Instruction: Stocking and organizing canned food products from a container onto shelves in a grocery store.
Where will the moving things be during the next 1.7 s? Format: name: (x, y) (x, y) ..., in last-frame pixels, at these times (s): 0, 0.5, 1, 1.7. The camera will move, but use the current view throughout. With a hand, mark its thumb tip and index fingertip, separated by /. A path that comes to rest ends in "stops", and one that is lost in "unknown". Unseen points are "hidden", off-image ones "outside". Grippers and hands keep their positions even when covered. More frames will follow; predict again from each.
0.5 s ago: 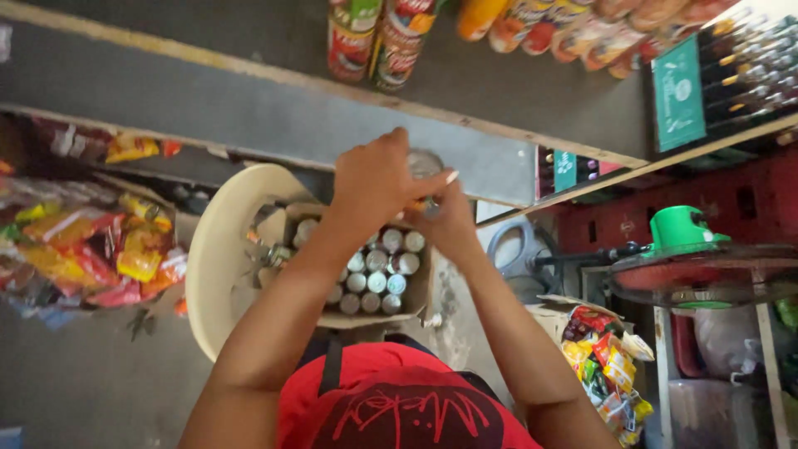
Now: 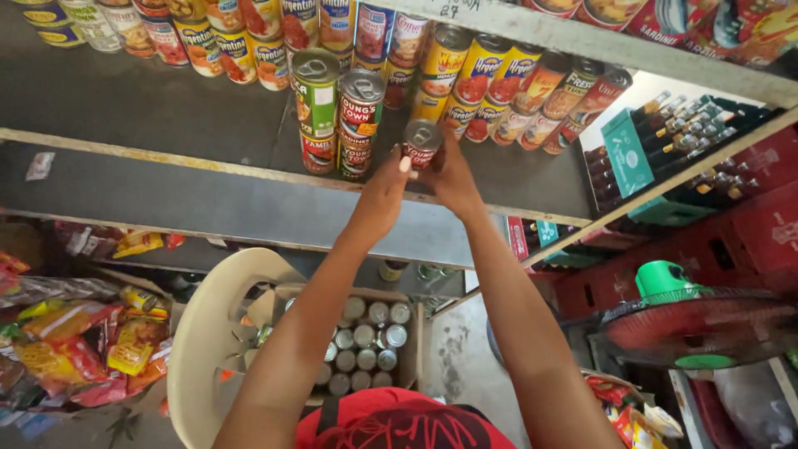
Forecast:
red Young's Town sardine can: (421, 143) (413, 146) (401, 196) (401, 196)
small can with silver lid: (395, 335) (395, 335) (395, 335) (364, 354)
left hand: (408, 164)/(402, 147) (399, 171)/(395, 152) (359, 306)/(358, 298) (362, 370)/(357, 357)
right hand: (411, 169)/(437, 119) (411, 168)/(436, 121) (407, 308)/(398, 297) (376, 362)/(370, 345)

